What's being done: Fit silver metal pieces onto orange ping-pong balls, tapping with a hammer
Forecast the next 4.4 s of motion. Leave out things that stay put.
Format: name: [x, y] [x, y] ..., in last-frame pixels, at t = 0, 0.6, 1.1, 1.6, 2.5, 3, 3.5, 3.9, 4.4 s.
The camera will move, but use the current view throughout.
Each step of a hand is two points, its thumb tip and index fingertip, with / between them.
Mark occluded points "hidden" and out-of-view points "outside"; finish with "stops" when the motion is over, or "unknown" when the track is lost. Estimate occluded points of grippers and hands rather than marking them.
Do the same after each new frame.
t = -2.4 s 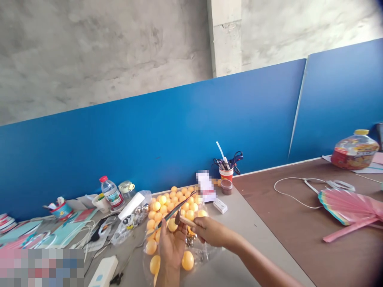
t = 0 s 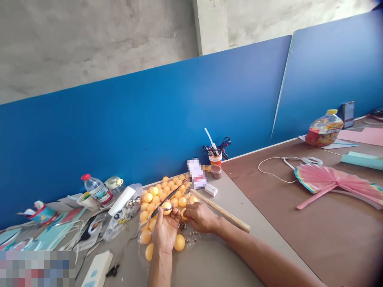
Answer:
orange ping-pong ball with metal fitting: [167, 207] [169, 208] [170, 209] [173, 207] [177, 206] [178, 206] stops
left hand: [164, 205]/[167, 200] [168, 206]/[171, 204] [169, 206]/[171, 200] [174, 205]/[171, 199] [179, 206]/[175, 201] unknown
right hand: [188, 216]/[187, 221] [184, 222]/[182, 223] [188, 220]/[187, 222] [191, 215]/[188, 213] [187, 204]/[190, 206] [187, 205]/[189, 207] [185, 207]/[188, 209] stops

